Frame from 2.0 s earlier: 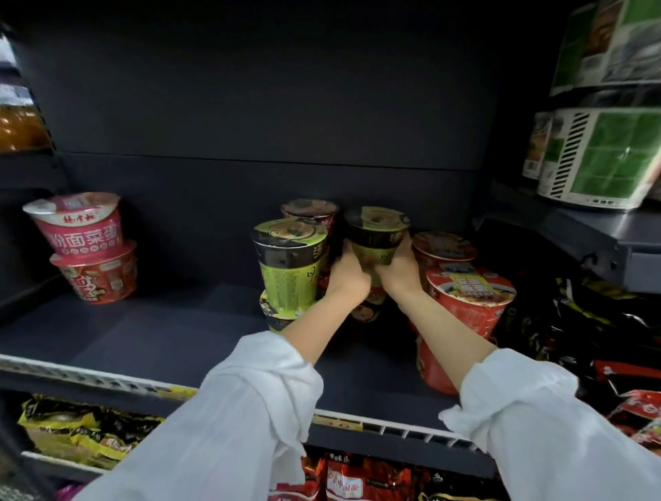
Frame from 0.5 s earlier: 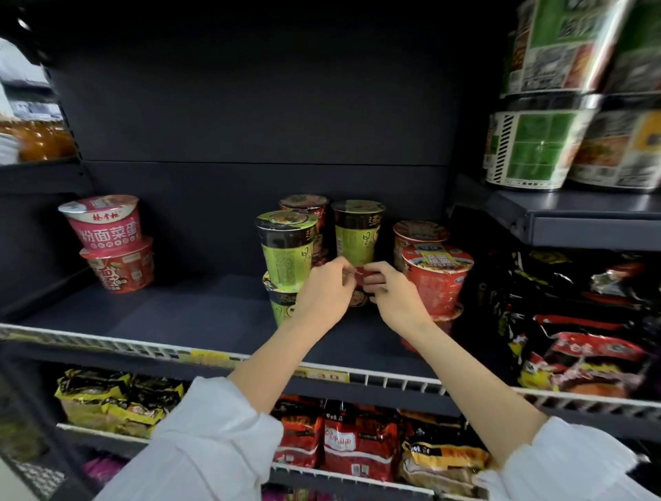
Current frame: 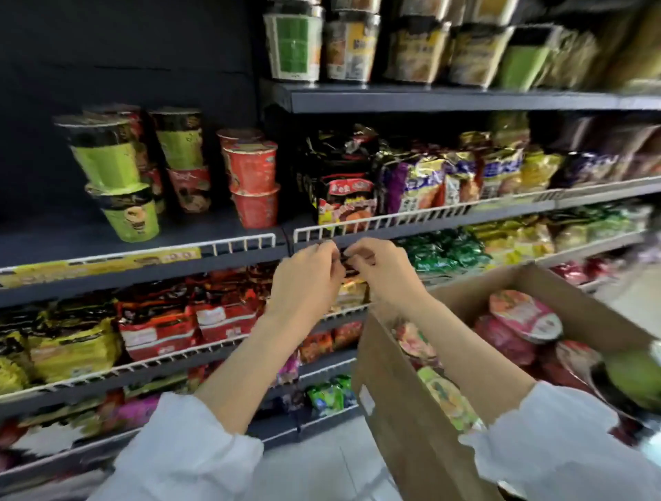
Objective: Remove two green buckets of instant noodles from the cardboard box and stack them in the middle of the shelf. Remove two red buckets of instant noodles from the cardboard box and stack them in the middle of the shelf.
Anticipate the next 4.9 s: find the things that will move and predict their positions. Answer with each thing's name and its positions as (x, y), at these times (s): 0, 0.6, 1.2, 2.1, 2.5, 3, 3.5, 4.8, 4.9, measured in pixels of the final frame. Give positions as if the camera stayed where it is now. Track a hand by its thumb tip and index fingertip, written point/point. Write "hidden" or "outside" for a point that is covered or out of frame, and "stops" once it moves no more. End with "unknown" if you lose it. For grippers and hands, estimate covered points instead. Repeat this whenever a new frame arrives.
red noodle bucket: hidden (598, 411) (589, 407) (525, 313) (432, 254) (197, 207) (188, 204) (199, 211) (199, 211)
red noodle bucket: hidden hidden (566, 361) (513, 352) (460, 285) (274, 232) (199, 165) (187, 169) (187, 169)
left hand: (339, 254)/(338, 251) (553, 348)/(541, 344) (556, 387)/(552, 391) (484, 290)/(499, 317) (395, 242)/(401, 282) (149, 197)/(164, 228) (166, 191)/(178, 200) (344, 256)/(347, 260) (390, 277)/(391, 284)
right hand: (354, 253)/(344, 252) (567, 353)/(568, 344) (580, 390)/(561, 348) (540, 347)/(525, 292) (468, 285)/(457, 233) (252, 224)/(261, 183) (174, 157)/(178, 122) (370, 274)/(360, 271) (416, 300)/(402, 295)

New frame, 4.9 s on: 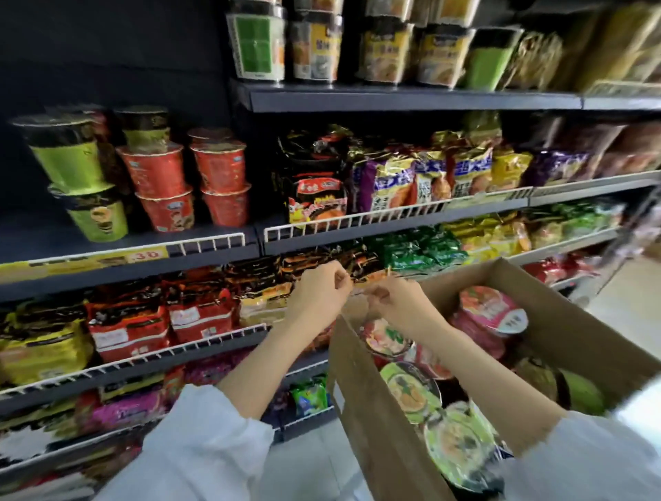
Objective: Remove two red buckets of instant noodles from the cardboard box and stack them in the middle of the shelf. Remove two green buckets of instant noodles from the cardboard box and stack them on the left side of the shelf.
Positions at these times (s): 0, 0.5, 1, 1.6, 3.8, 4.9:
green noodle cup with black rim: (462, 446) (462, 446) (462, 446) (468, 389) outside (16, 135)
small green noodle cup: (560, 388) (560, 388) (564, 393) (504, 346) (34, 192) (42, 199)
left hand: (347, 274)/(348, 281) (532, 345)/(520, 348) (507, 378)/(491, 374) (505, 366)/(479, 371) outside outside
right hand: (372, 296)/(361, 292) (539, 371)/(525, 340) (543, 397)/(521, 355) (512, 362)/(503, 317) (17, 173)/(37, 159) (6, 140)/(55, 129)

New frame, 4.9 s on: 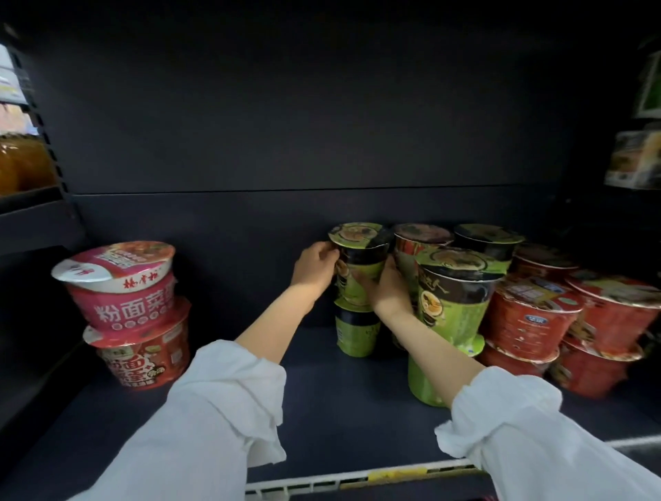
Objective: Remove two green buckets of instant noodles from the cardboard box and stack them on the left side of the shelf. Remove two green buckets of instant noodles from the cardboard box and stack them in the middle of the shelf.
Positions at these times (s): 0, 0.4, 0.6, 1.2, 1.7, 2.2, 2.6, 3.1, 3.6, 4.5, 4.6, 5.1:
pink and green noodle cup: outside outside outside outside outside outside outside outside outside (362, 368) (360, 366) (365, 371)
green noodle cup with black rim: outside outside outside outside outside outside outside outside hidden (328, 398) (317, 386) (364, 305)
left hand: (335, 251)/(334, 246) (342, 282)/(344, 272) (355, 321)/(357, 310) outside outside outside outside outside unknown
right hand: (352, 269)/(384, 253) (367, 298)/(368, 292) (388, 321)/(373, 307) outside outside outside outside outside outside (355, 366)/(365, 322) (376, 357)/(366, 320) (341, 319)/(365, 260)

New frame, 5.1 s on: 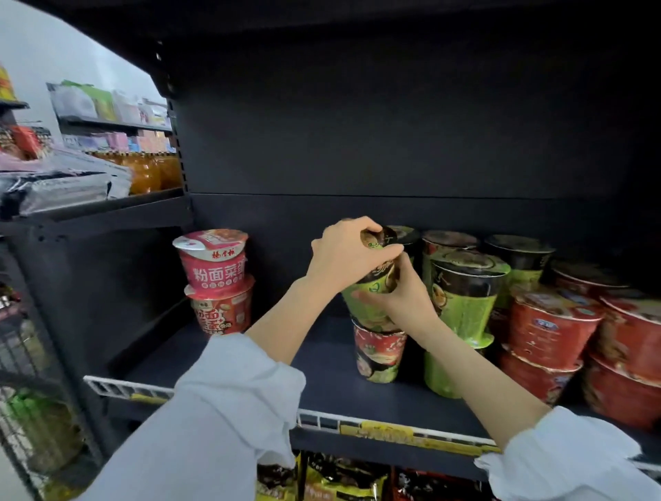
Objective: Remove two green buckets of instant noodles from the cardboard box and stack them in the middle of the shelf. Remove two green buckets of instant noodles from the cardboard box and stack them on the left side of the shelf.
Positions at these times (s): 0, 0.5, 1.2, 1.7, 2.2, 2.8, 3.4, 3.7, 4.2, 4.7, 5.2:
left hand: (401, 241)/(384, 230) (385, 274)/(393, 252) (641, 484)/(621, 457) outside unknown
right hand: (351, 291)/(380, 250) (371, 302)/(404, 283) outside/(631, 437) outside unknown

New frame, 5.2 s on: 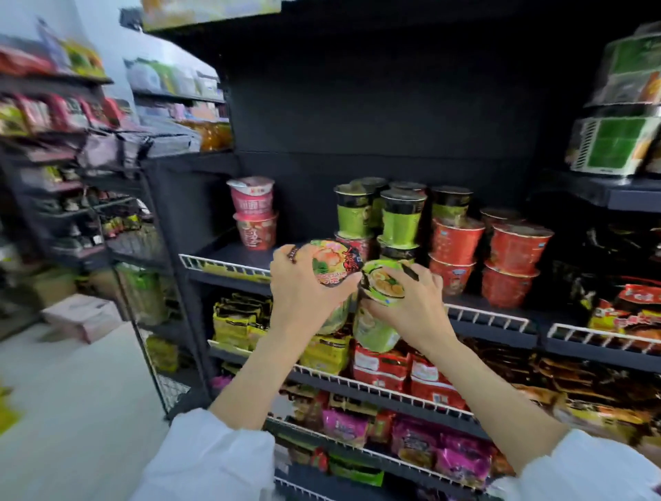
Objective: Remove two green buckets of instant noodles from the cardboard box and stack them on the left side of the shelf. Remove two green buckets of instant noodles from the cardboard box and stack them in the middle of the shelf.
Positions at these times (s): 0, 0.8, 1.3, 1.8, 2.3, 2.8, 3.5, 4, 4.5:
pink and green noodle cup: (330, 281) (278, 212) (290, 202) (324, 192) (326, 198) stops
small green noodle cup: (380, 304) (321, 227) (327, 233) (327, 238) (327, 238) (327, 238) (327, 238) hidden hidden
left hand: (356, 274)/(313, 249) (292, 199)/(279, 193) (299, 189)/(291, 184) (319, 187)/(324, 179) (306, 200)/(308, 189) (311, 254)/(314, 250) outside outside outside
right hand: (363, 299)/(383, 264) (305, 217)/(318, 207) (306, 229)/(319, 206) (321, 200)/(340, 191) (310, 213)/(315, 217) (328, 253)/(325, 250) outside outside outside

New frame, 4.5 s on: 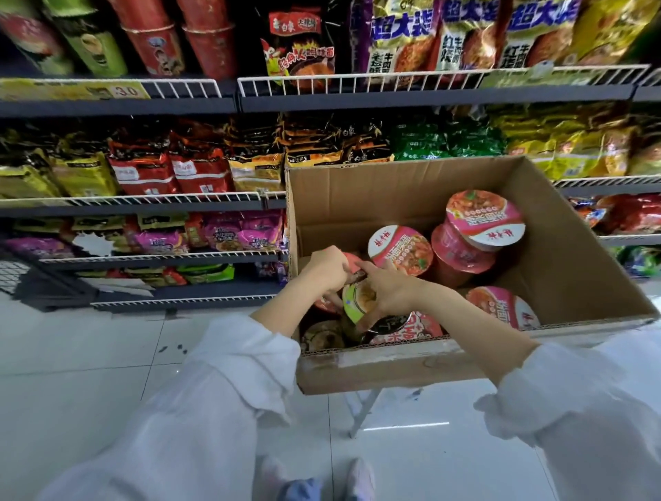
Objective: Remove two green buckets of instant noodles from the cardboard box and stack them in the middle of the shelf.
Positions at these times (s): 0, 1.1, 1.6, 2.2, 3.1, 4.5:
green noodle cup with black rim: (368, 305) (400, 282) (404, 236) (273, 113) outside outside
green noodle cup with black rim: (324, 338) (350, 322) (342, 219) (183, 100) outside outside
left hand: (354, 277)/(350, 277) (340, 297)/(331, 292) (311, 196)/(312, 201) (142, 76)/(151, 72) outside outside
right hand: (350, 334)/(349, 259) (389, 314)/(384, 244) (384, 260)/(393, 189) (250, 145)/(242, 45) outside outside

